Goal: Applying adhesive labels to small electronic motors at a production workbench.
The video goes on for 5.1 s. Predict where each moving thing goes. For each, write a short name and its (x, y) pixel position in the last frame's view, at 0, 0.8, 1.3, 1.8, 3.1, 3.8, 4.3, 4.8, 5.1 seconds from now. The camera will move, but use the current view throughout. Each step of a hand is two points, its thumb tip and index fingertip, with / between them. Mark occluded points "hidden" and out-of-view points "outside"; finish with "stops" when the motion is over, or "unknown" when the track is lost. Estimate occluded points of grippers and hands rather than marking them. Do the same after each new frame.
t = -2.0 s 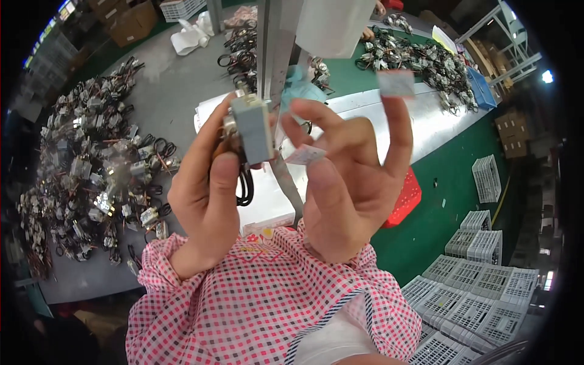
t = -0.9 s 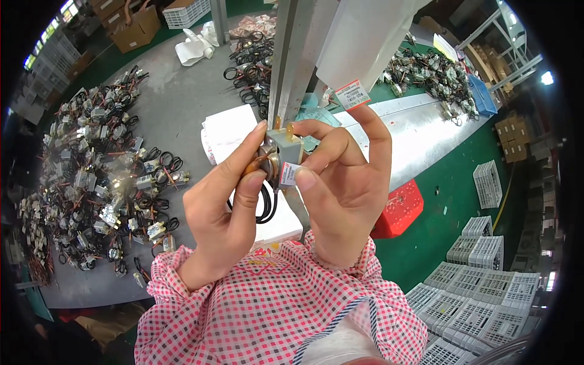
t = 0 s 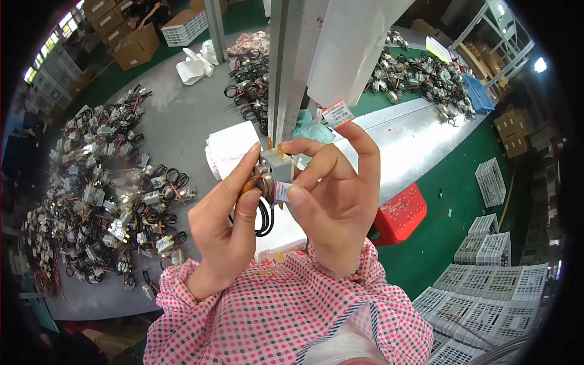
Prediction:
small grey motor with coiled black wire: (276, 173) (277, 171) (274, 171) (268, 169) (295, 192) hidden hidden hidden hidden
red-edged white label: (284, 192) (282, 189) (282, 188) (276, 184) (298, 196) hidden hidden hidden hidden
red-edged white label: (338, 114) (333, 114) (331, 113) (323, 111) (397, 116) hidden hidden (424, 172) (238, 288)
left hand: (257, 188)/(251, 149) (259, 186)/(254, 150) (254, 185)/(249, 148) (248, 181)/(243, 146) (268, 190)/(276, 163) (187, 2)/outside (244, 59)/(248, 56) (119, 137)/(121, 136) (136, 172)/(136, 166)

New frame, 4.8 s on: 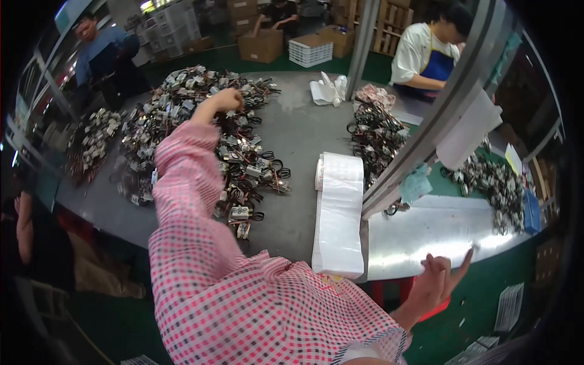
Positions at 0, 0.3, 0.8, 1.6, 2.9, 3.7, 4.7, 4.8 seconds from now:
small grey motor with coiled black wire: hidden hidden hidden (227, 101) (401, 173) (398, 172) stops
red-edged white label: (475, 245) (439, 201) (477, 181) (473, 201) (405, 184) (401, 183) stops
left hand: (243, 108)/(245, 108) (245, 144)/(245, 140) (217, 130)/(215, 124) (228, 114)/(231, 98) (387, 173)/(403, 150) (384, 172)/(399, 149) stops
right hand: (444, 273)/(466, 256) (470, 326)/(446, 198) (491, 300)/(440, 178) (483, 288)/(453, 190) (401, 192)/(415, 183) (396, 189)/(409, 182) (398, 189)/(407, 186) (396, 189)/(405, 185)

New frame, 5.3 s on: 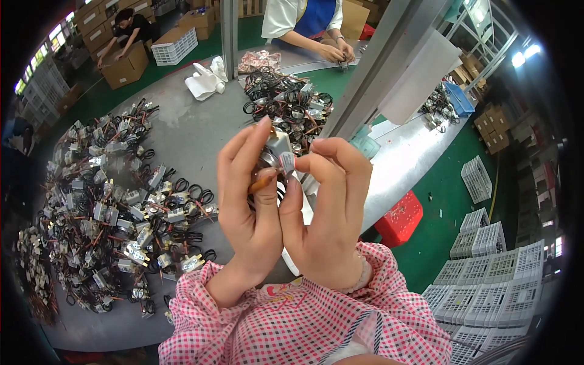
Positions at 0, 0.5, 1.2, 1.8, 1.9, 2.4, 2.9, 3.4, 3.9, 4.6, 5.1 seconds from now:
small grey motor with coiled black wire: (278, 152) (243, 148) (236, 101) (247, 95) stops
red-edged white label: (287, 162) (273, 163) (249, 99) (255, 104) stops
left hand: (270, 169)/(265, 124) (224, 156)/(222, 117) (219, 101)/(226, 88) (228, 99)/(238, 85) (228, 100)/(239, 86) (227, 98)/(237, 85) (231, 98)/(239, 87) stops
right hand: (301, 179)/(307, 161) (276, 175)/(282, 152) (254, 101)/(255, 97) (258, 108)/(262, 102) stops

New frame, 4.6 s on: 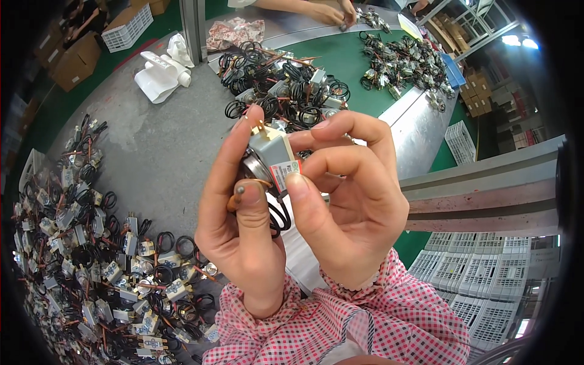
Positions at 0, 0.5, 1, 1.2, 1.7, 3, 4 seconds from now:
small grey motor with coiled black wire: (269, 156) (271, 156) (234, 147) (239, 145) (268, 84) hidden hidden
red-edged white label: (286, 174) (287, 173) (247, 154) (254, 153) hidden hidden hidden
left hand: (241, 186)/(240, 124) (251, 185)/(243, 124) (261, 157)/(214, 122) (256, 155)/(208, 126) (282, 93)/(260, 67) (322, 159)/(340, 138) (350, 155)/(375, 136)
right hand: (297, 181)/(304, 170) (296, 180)/(305, 168) (290, 184)/(293, 150) (293, 194)/(299, 138) outside (488, 239)/(507, 228) (485, 176)/(519, 182)

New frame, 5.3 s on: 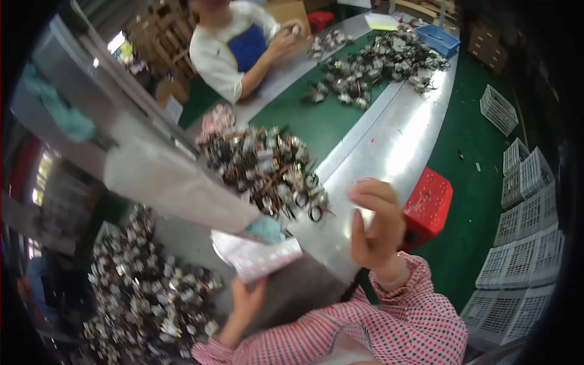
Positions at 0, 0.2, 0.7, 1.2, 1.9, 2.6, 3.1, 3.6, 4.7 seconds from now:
long white strip of label paper: (255, 254) (255, 243) (255, 257) (250, 253) (249, 255) (244, 249) (246, 251) (257, 255) (255, 251)
left hand: (265, 277)/(262, 267) (254, 265)/(251, 257) (267, 283)/(262, 274) (271, 278)/(268, 275) (268, 269)/(265, 266) (263, 269)/(261, 276) (261, 267)/(262, 276) (233, 265)/(237, 265) (252, 264)/(243, 264)
right hand: (359, 210)/(364, 192) (310, 229)/(306, 208) (297, 266)/(295, 248) (281, 280)/(279, 268) (280, 276)/(279, 265) (279, 273)/(279, 269) (280, 277)/(280, 272) (302, 271)/(325, 222) (283, 264)/(309, 209)

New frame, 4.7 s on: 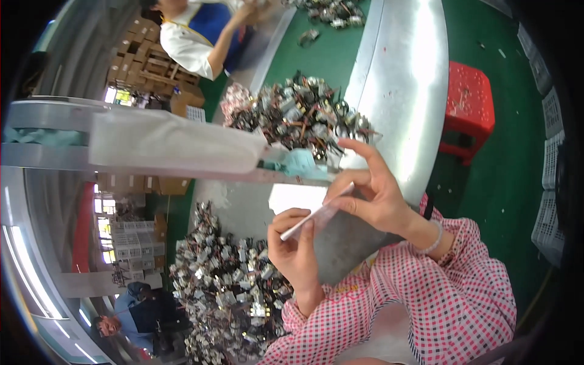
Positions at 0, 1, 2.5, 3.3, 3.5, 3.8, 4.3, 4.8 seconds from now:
long white strip of label paper: (308, 205) (305, 206) (331, 205) (334, 202) (333, 203) (332, 202) (332, 207) (317, 197)
red-edged white label: hidden hidden (361, 174) (364, 181) (363, 183) (368, 181) (382, 142) (358, 145)
left hand: (309, 219)/(300, 222) (308, 214)/(304, 222) (339, 202)/(334, 198) (340, 198)/(337, 194) (340, 197)/(337, 195) (339, 198)/(337, 195) (342, 200)/(338, 196) (346, 195)/(343, 188)
right hand: (337, 206)/(341, 141) (328, 209)/(337, 136) (374, 185)/(362, 174) (380, 188)/(367, 183) (381, 189)/(368, 185) (381, 190)/(367, 183) (385, 170)/(388, 134) (367, 181)/(360, 149)

